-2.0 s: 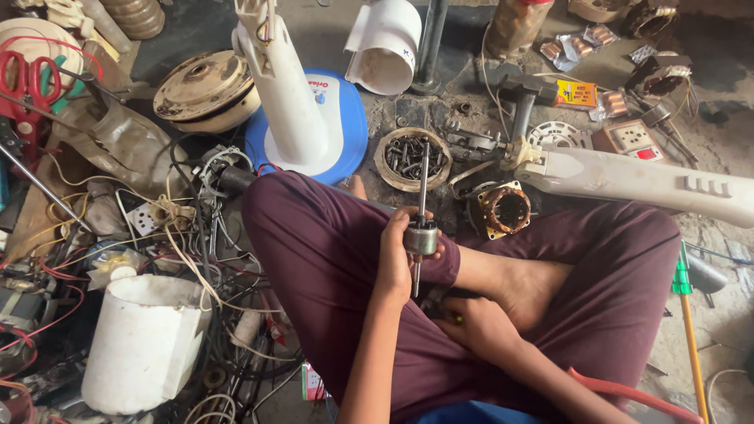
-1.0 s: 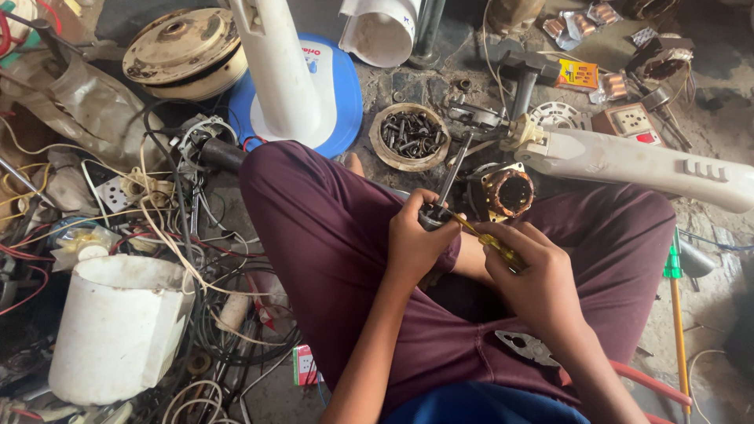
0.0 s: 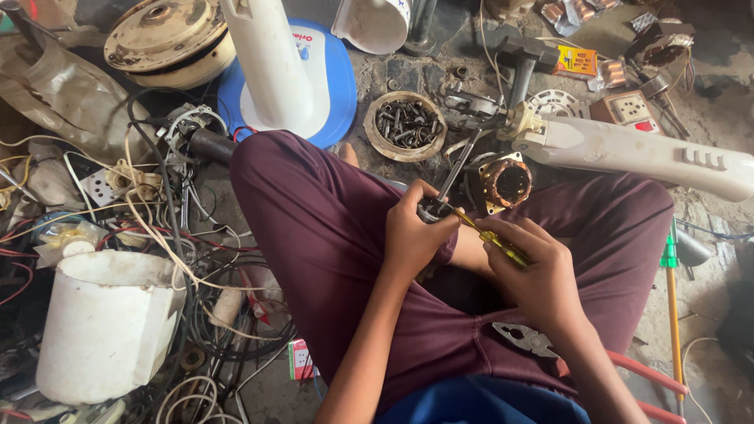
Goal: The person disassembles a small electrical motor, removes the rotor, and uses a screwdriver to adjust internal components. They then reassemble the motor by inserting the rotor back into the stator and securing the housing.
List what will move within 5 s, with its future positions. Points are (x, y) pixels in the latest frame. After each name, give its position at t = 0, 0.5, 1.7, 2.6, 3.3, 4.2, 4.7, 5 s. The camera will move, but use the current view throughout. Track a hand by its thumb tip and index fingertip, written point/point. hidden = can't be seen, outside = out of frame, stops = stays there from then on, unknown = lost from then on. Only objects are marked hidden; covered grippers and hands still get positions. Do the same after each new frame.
small yellow screwdriver: (497, 241) (496, 242) (492, 243) (478, 247) (489, 250) (480, 251) (508, 269) (504, 256)
right hand: (490, 248)/(483, 221) (490, 249)/(482, 221) (486, 250)/(477, 223) (475, 251)/(473, 226) (484, 255)/(480, 230) (473, 251)/(469, 228) (503, 274)/(503, 251) (504, 265)/(501, 242)

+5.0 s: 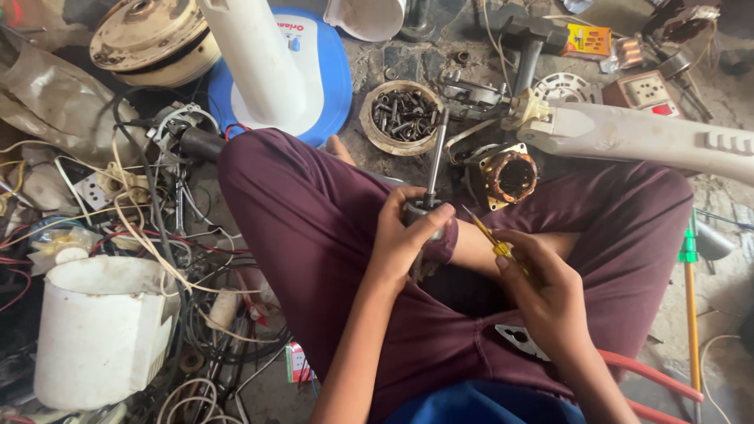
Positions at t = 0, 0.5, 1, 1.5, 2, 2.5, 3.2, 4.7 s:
metal motor rotor with shaft: (425, 213) (427, 212) (425, 213) (426, 214) (429, 213) (438, 221) (465, 222) (462, 227)
small yellow screwdriver: (504, 251) (496, 232) (488, 230) (487, 230) (461, 226) (510, 262) (522, 251) (479, 253)
left hand: (448, 208)/(434, 195) (458, 215)/(445, 198) (453, 217)/(441, 204) (451, 220)/(443, 207) (452, 221)/(446, 211) (461, 228)/(450, 203) (483, 227)/(461, 202) (477, 225)/(460, 207)
right hand: (504, 260)/(502, 236) (495, 239)/(487, 210) (488, 240)/(476, 211) (486, 240)/(472, 210) (465, 239)/(460, 212) (504, 272)/(505, 244) (514, 266)/(509, 230) (477, 260)/(482, 228)

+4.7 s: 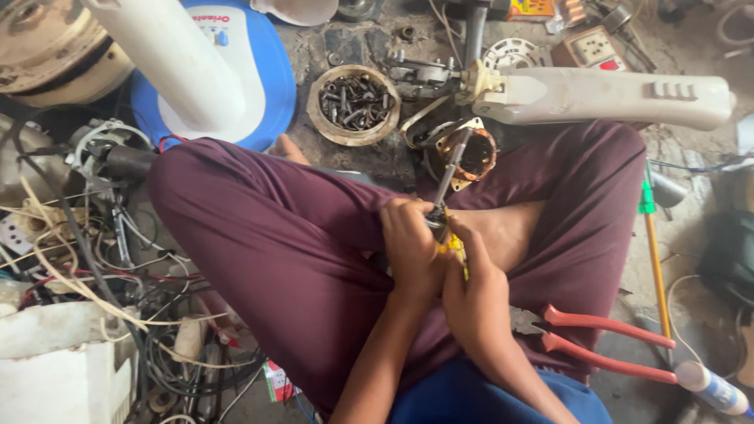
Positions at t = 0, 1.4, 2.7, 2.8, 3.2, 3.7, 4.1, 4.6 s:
metal motor rotor with shaft: (434, 221) (403, 214) (394, 219) (397, 221) (399, 226) (441, 239) (457, 269) (472, 276)
small yellow screwdriver: (455, 246) (455, 247) (446, 233) (451, 240) (476, 232) (569, 205) stops
left hand: (448, 217)/(428, 202) (418, 215)/(406, 197) (387, 204)/(394, 205) (389, 206)/(395, 206) (391, 204)/(397, 197) (422, 208)/(421, 163) (472, 234)/(450, 152) (493, 237)/(466, 159)
right hand: (453, 254)/(454, 220) (451, 254)/(441, 219) (446, 238)/(430, 211) (446, 240)/(431, 213) (470, 236)/(466, 207) (459, 239)/(452, 222) (547, 235)/(543, 227) (559, 242)/(553, 211)

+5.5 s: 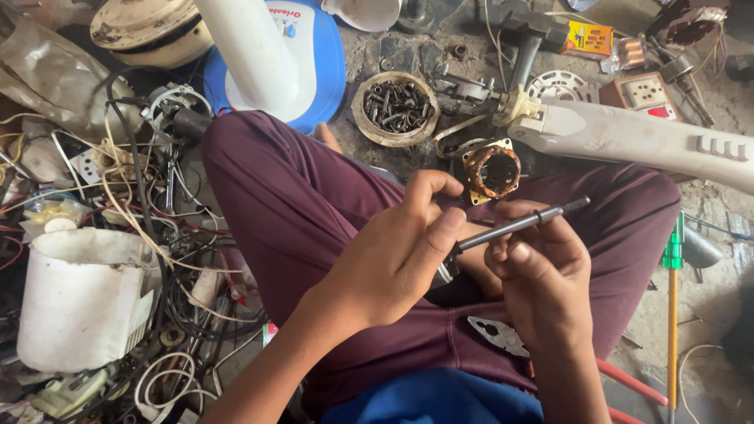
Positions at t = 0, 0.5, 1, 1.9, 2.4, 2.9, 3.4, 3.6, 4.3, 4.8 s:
metal motor rotor with shaft: (445, 261) (455, 274) (458, 279) (462, 283) (466, 268) (463, 267) (461, 266) (459, 269) (447, 281) (473, 294)
left hand: (453, 213)/(451, 188) (446, 224)/(451, 219) (445, 231)/(453, 230) (438, 230)/(455, 234) (456, 230)/(447, 225) (458, 233)/(446, 223) (452, 228)/(445, 218) (443, 226)/(442, 219) (416, 228)/(441, 234) (442, 238)/(475, 252)
right hand: (512, 250)/(507, 210) (530, 225)/(524, 212) (528, 223)/(518, 208) (535, 204)/(507, 195) (477, 267)/(472, 249) (513, 249)/(499, 229) (486, 259)/(480, 238) (486, 268)/(471, 238) (540, 245)/(527, 258) (530, 220)/(512, 209)

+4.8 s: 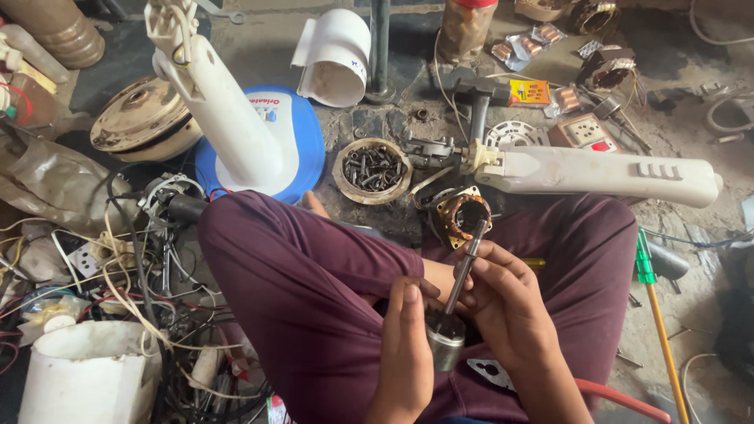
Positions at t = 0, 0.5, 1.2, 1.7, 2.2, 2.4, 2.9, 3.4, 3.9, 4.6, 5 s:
metal motor rotor with shaft: (444, 336) (449, 336) (446, 325) (447, 324) (449, 302) (445, 292) (439, 268) (432, 265) (433, 263) (435, 269) (437, 269)
left hand: (408, 288)/(440, 297) (422, 293)/(440, 298) (451, 304)/(449, 301) (444, 290)/(443, 286) (446, 302)/(440, 291) (446, 295)/(440, 288) (447, 269)/(444, 275) (439, 266)/(438, 271) (443, 265)/(439, 268) (451, 273)/(443, 274) (451, 273)/(444, 270)
right hand: (481, 262)/(466, 254) (489, 265)/(476, 256) (479, 280)/(461, 284) (473, 283)/(464, 287) (481, 245)/(470, 241) (475, 230)/(458, 227) (449, 220)/(436, 226) (468, 221)/(441, 224) (451, 236)/(440, 235) (462, 199)/(453, 198) (462, 187)/(450, 192)

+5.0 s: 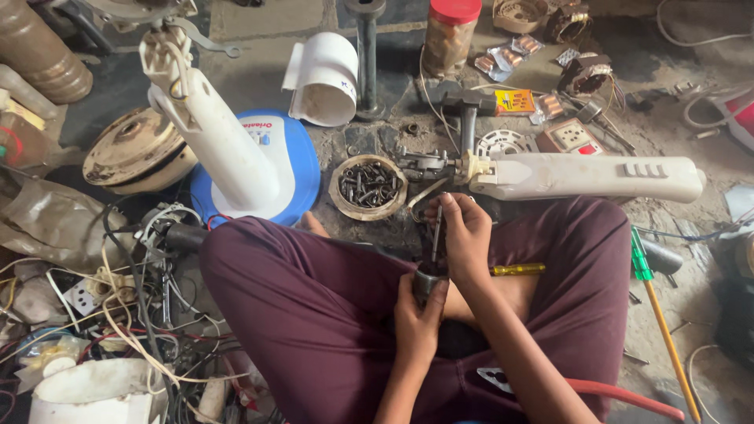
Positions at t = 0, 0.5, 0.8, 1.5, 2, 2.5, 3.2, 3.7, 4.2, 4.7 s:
metal motor rotor with shaft: (429, 280) (431, 279) (431, 278) (433, 283) (429, 305) (432, 318) (430, 318) (423, 319) (398, 326) (370, 337)
left hand: (443, 283)/(435, 281) (449, 283)/(431, 274) (445, 284)/(437, 276) (455, 290)/(426, 275) (441, 327)/(439, 300) (432, 337)/(445, 315) (431, 344)/(442, 319) (432, 346)/(433, 308) (409, 360)/(401, 305) (387, 373)/(376, 317)
right hand: (446, 197)/(434, 203) (460, 197)/(450, 200) (469, 198)/(453, 201) (466, 202)/(458, 205) (535, 270)/(523, 272) (548, 299)/(541, 301) (538, 315)/(529, 298) (535, 309)/(536, 295) (526, 309)/(523, 291) (518, 301)/(517, 288)

